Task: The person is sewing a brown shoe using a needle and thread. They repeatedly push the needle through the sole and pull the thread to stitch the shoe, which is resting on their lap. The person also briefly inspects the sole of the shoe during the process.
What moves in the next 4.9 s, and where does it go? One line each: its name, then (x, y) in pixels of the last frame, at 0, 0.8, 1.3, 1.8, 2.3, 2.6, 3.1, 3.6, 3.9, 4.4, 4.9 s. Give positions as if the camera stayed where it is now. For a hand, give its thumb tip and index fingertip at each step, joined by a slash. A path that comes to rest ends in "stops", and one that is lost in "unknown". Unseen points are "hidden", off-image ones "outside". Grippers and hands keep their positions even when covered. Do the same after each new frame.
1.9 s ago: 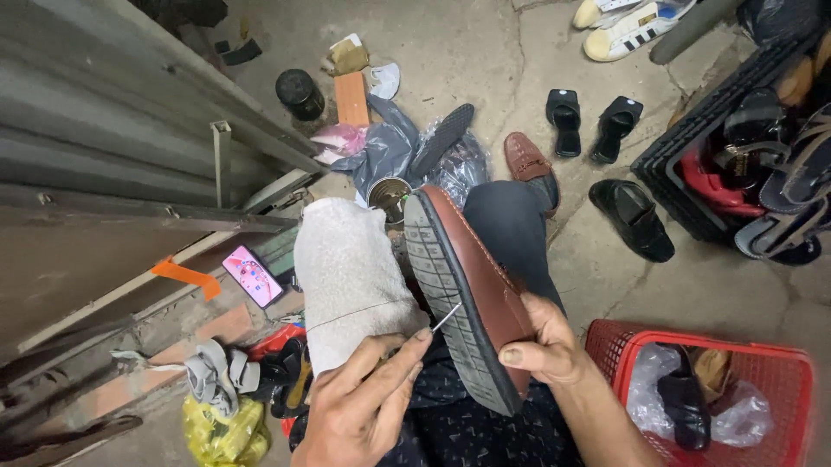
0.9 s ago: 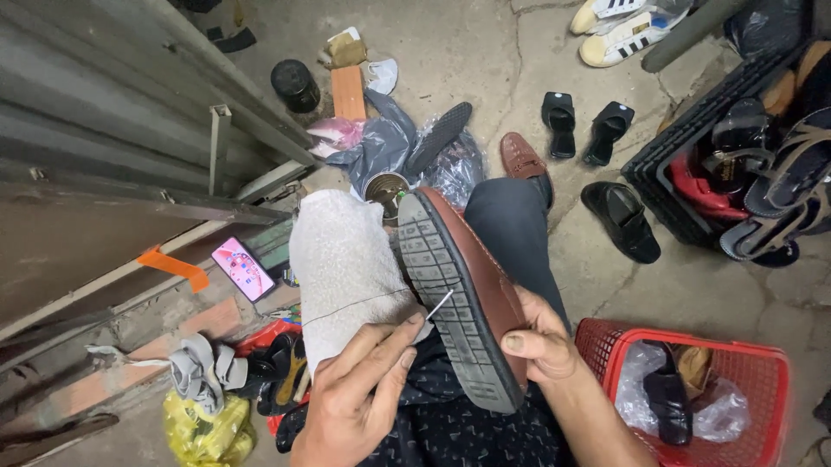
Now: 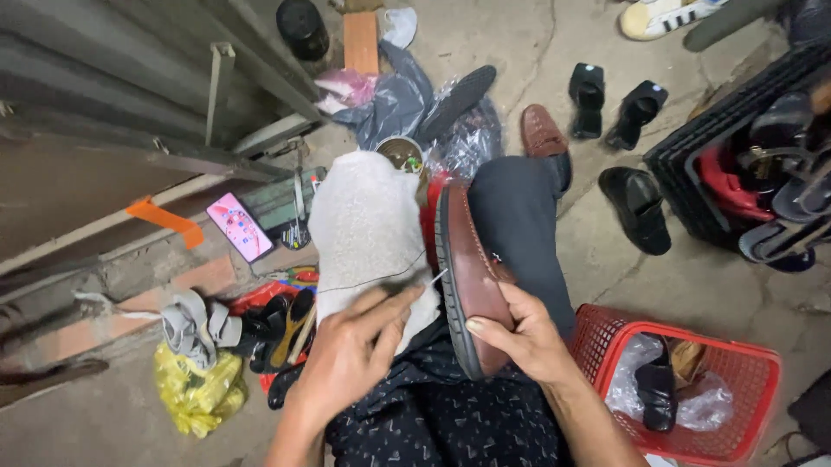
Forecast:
brown leather loafer: (473, 279) (465, 274) (462, 277) (453, 282) (459, 281) (461, 278) (465, 277) (459, 278) (455, 280) (462, 283) (466, 284)
sewing awl needle: (434, 279) (431, 260) (424, 260) (415, 264) (404, 268) hidden hidden hidden hidden hidden (423, 264)
left hand: (400, 316)/(420, 288) (405, 288)/(439, 260) (417, 283)/(439, 271) (394, 286)/(408, 265) (374, 296)/(399, 268) (405, 279)/(407, 266) (413, 271)/(416, 262) (408, 262)/(410, 273) (402, 271)/(405, 278) (414, 273)/(411, 283) (434, 272)/(413, 269)
right hand: (470, 321)/(467, 293) (461, 306)/(454, 278) (461, 308)/(461, 270) (509, 303)/(500, 283) (503, 293)/(501, 276) (546, 347)/(532, 340) (480, 283)/(464, 275) (464, 279)/(453, 283) (451, 283)/(438, 282) (451, 292)/(438, 275) (489, 292)/(471, 284)

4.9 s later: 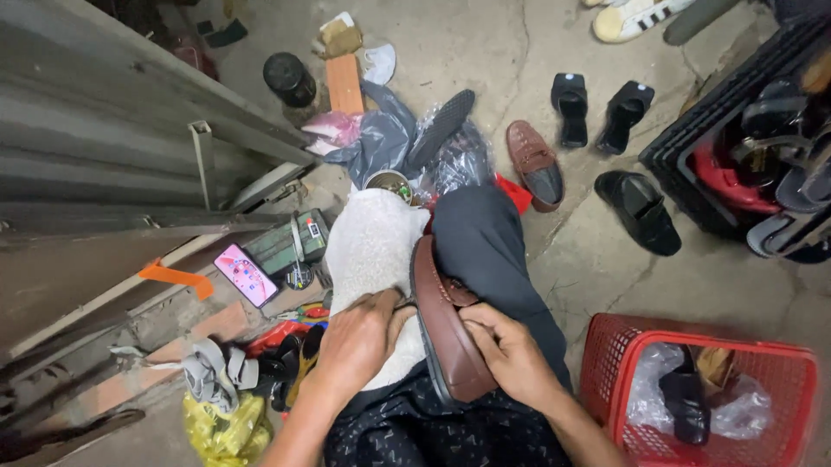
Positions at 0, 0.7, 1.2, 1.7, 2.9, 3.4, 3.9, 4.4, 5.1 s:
brown leather loafer: (449, 319) (448, 315) (451, 319) (447, 317) (452, 324) (454, 319) (469, 319) stops
sewing awl needle: (404, 304) (330, 330) (331, 330) (399, 307) (403, 324) (420, 339) (437, 328) (398, 329) hidden
dark sewing thread: hidden (376, 308) (383, 309) (324, 321) (411, 310) (360, 316) (348, 318) (340, 320) (380, 313)
left hand: (414, 311)/(396, 309) (345, 331)/(330, 351) (354, 322)/(331, 347) (410, 308)/(407, 314) (408, 322)/(397, 317) (415, 329)/(402, 334) (422, 311)/(428, 289) (418, 328)/(423, 326) (192, 385)/(190, 414)
right hand: (472, 325)/(455, 317) (472, 329)/(451, 315) (520, 347)/(508, 328) (444, 352)/(446, 322) (582, 373)/(599, 372) (467, 342)/(491, 358) (486, 337)/(499, 355) (484, 337)/(489, 350) (464, 332)/(451, 306)

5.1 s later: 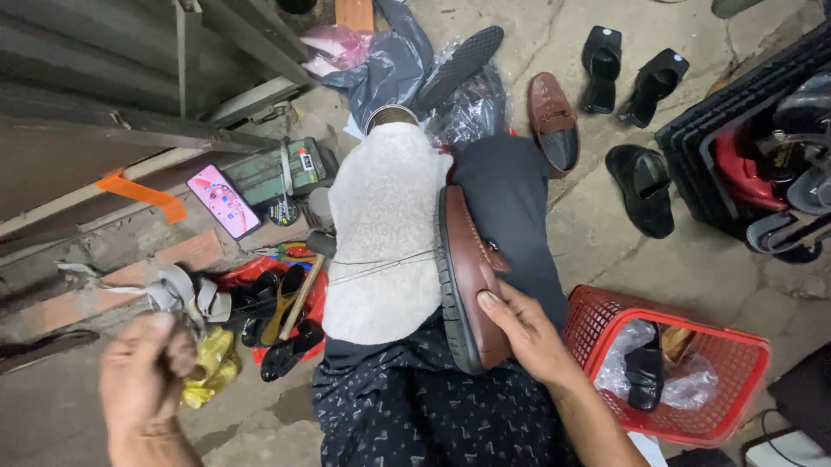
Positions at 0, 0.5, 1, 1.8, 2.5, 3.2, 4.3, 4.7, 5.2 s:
brown leather loafer: (473, 279) (473, 280) (473, 278) (467, 285) (488, 278) (486, 274) (455, 275) (460, 269) (460, 267)
sewing awl needle: hidden hidden (409, 290) (412, 291) (433, 297) (461, 306) (427, 255) (418, 259) (409, 263)
dark sewing thread: (383, 263) (379, 275) (329, 284) (340, 274) (382, 284) (382, 284) hidden hidden hidden
left hand: (169, 319)/(167, 351) (169, 336)/(169, 357) (419, 272)/(422, 249) (415, 271)/(424, 253) (397, 350)/(407, 302) (413, 347)/(441, 315) (414, 278)/(439, 265) (416, 285)/(441, 263) (414, 272)/(440, 255)
right hand: (483, 296)/(466, 266) (557, 338)/(575, 357) (512, 296)/(501, 281) (516, 308)/(491, 282) (543, 324)/(513, 282) (504, 331)/(492, 287) (456, 310)/(456, 268) stops

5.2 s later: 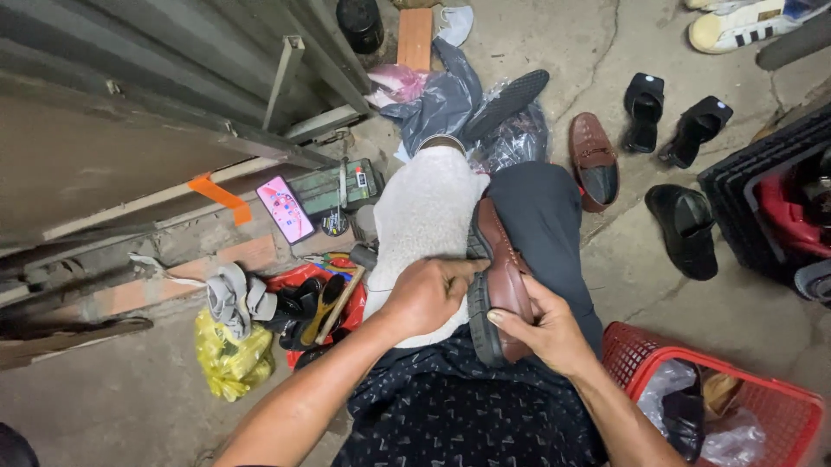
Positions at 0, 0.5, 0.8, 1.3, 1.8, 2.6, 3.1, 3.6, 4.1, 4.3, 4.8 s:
sewing awl needle: (458, 268) (449, 270) (454, 269) hidden hidden hidden hidden (397, 285) (425, 285) (453, 292) (449, 314)
dark sewing thread: hidden hidden hidden hidden hidden hidden hidden (438, 273) (460, 274) (456, 271) (431, 280)
left hand: (463, 275)/(487, 264) (439, 285)/(449, 268) (431, 284)/(453, 262) (461, 281)/(462, 269) (456, 273)/(462, 279) (458, 274)/(460, 284) (477, 278)/(445, 277) (416, 288)/(390, 277) (444, 292)/(420, 300) (463, 291)/(463, 287) (447, 332)/(427, 358)
right hand: (491, 319)/(497, 280) (638, 311)/(649, 306) (545, 301)/(542, 289) (528, 306)/(516, 294) (504, 279)/(488, 274) (489, 290)/(477, 270) (519, 295)/(500, 283) (537, 311)/(519, 297) (536, 324)/(530, 295) (494, 302)/(503, 249) (483, 309)/(483, 297)

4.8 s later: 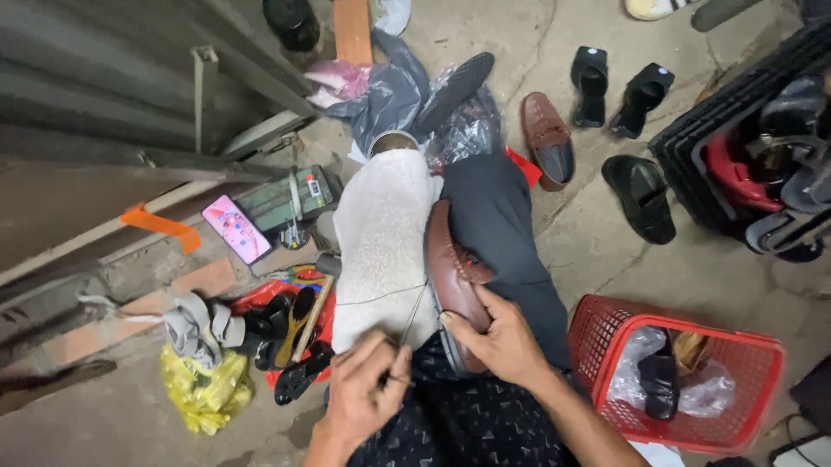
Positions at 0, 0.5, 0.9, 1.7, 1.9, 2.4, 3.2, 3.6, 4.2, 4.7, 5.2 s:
brown leather loafer: (458, 285) (507, 289) (486, 285) (513, 305) (494, 294) (470, 289) (466, 281) (468, 285) (466, 290) (474, 293) (353, 254)
sewing awl needle: (406, 330) (444, 317) (438, 341) (463, 318) (392, 326) (165, 406) (401, 306) (417, 307) (408, 313) (414, 315) (401, 330)
dark sewing thread: (383, 296) (367, 295) (387, 291) (363, 304) (347, 313) (383, 286) (338, 299) (342, 301) (403, 313) (360, 297) hidden
left hand: (406, 349)/(389, 379) (453, 308)/(436, 312) (456, 341)/(449, 326) (460, 297)/(466, 279) (427, 323)/(430, 317) (120, 372)/(127, 404) (424, 288)/(419, 251) (425, 284)/(436, 281) (411, 296)/(426, 284) (419, 315)/(437, 303) (353, 335)/(353, 282)
right hand: (443, 315)/(443, 302) (555, 319)/(584, 349) (488, 344)/(510, 346) (531, 344)/(518, 332) (508, 321)/(497, 320) (516, 302)/(545, 328) (499, 298)/(510, 302) (534, 341)/(546, 354) (493, 308)/(465, 285) (514, 333)/(490, 318) (396, 412)/(370, 371)

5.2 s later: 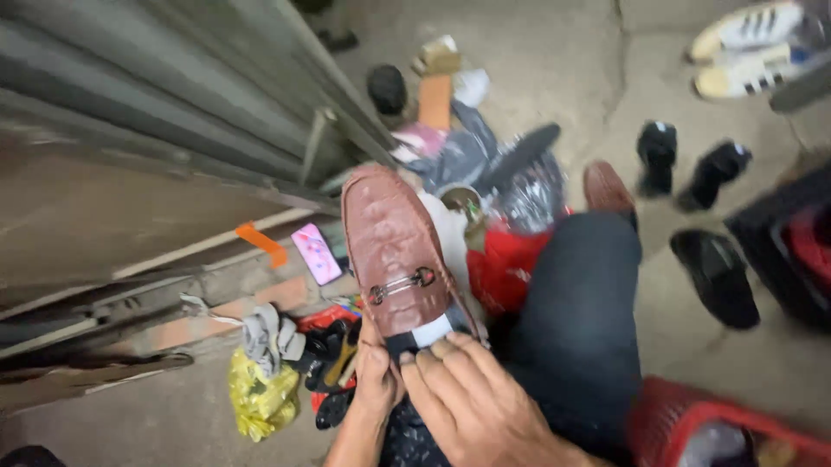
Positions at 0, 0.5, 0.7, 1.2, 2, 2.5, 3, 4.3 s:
brown leather loafer: (405, 270) (377, 287) (369, 275) (372, 237) (355, 184) (394, 146) (430, 140) (437, 153)
sewing awl needle: (437, 355) (424, 368) (422, 360) (415, 336) (288, 295) (313, 254) (336, 247) (272, 341)
left hand: (395, 346)/(400, 303) (389, 288)/(410, 271) (398, 261)/(423, 254) (366, 232)/(386, 238) (333, 243)/(306, 170) (368, 214)/(344, 137) (398, 207)/(374, 131) (331, 284)/(280, 191)
right hand: (423, 396)/(406, 360) (400, 374)/(403, 321) (369, 371)/(378, 313) (391, 310)/(400, 251) (438, 217)/(430, 161) (464, 192)/(465, 130) (483, 218)/(535, 109) (613, 129)/(541, 124)

